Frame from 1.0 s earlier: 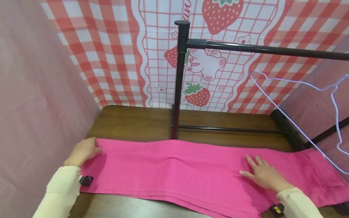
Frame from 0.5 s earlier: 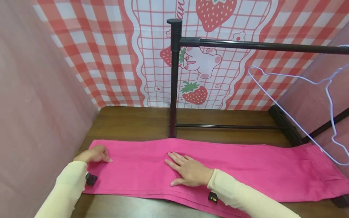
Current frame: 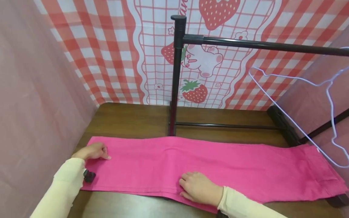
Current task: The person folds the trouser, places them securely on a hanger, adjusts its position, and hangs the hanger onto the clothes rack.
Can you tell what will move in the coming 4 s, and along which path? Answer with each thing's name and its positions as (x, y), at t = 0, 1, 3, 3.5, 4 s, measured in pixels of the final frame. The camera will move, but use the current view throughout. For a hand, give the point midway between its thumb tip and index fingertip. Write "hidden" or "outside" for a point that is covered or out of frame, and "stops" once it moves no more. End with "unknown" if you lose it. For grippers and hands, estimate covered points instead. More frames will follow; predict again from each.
right hand: (186, 192) (193, 193) (255, 175) (251, 189) (257, 202)

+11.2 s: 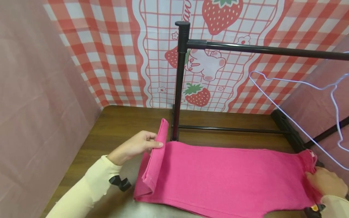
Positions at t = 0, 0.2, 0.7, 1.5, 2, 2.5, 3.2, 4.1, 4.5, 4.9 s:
pink trousers: (221, 178) (223, 178) (225, 178) (230, 178) (230, 179) (231, 179) (232, 179) stops
left hand: (166, 146) (171, 147) (179, 147) (196, 142) (199, 145) (198, 150) (201, 158) (204, 165) (204, 165) (205, 168)
right hand: (311, 170) (311, 171) (311, 171) (310, 171) (310, 171) (308, 171) (309, 168) (270, 159) (248, 154) (232, 150)

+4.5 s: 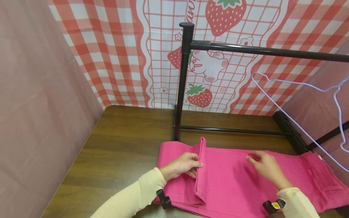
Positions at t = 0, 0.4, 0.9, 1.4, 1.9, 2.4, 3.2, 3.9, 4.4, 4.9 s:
left hand: (206, 165) (207, 168) (208, 170) (212, 169) (209, 164) (206, 167) (209, 163) (214, 163) (196, 152) (174, 138)
right hand: (250, 155) (234, 151) (216, 149) (209, 152) (207, 155) (206, 157) (210, 150) (207, 150) (208, 157) (214, 166)

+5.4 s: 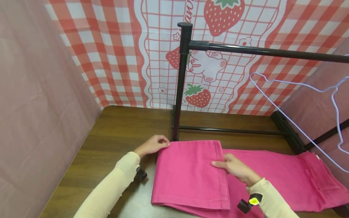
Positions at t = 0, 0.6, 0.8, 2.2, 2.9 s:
pink trousers: (231, 184) (233, 184) (233, 185) (227, 165) (227, 167)
left hand: (173, 144) (168, 147) (167, 149) (156, 144) (157, 150)
right hand: (214, 164) (215, 164) (216, 164) (202, 168) (201, 176)

